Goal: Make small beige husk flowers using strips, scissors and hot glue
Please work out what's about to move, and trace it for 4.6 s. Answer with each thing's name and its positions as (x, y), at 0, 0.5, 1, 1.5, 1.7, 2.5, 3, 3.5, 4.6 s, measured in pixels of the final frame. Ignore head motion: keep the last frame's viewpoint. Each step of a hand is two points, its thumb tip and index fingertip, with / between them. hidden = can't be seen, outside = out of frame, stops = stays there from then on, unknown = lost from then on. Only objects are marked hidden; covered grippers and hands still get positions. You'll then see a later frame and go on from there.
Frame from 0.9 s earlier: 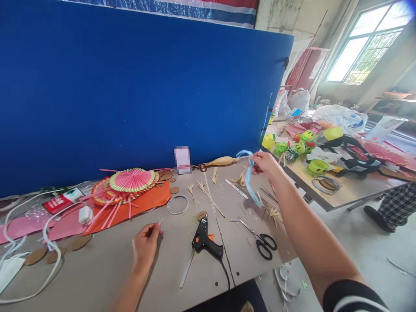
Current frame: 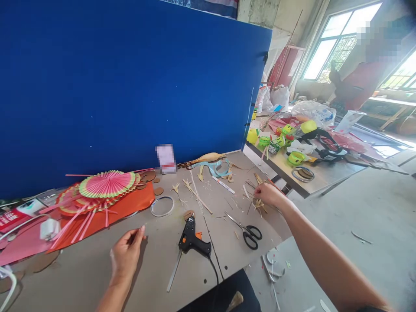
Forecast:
small beige husk flower: (259, 205) (258, 204) (257, 205) (251, 207) (232, 207) (217, 202) stops
thin beige husk strip: hidden hidden hidden (236, 167) (236, 167) (236, 167) (236, 167) (237, 167) (184, 199)
left hand: (143, 228)/(143, 235) (144, 229)/(143, 235) (146, 227)/(145, 233) (146, 227)/(146, 233) (146, 227)/(145, 234) (145, 227)/(145, 235) (147, 228)/(145, 235) (147, 225)/(145, 232) (193, 198)/(194, 200)

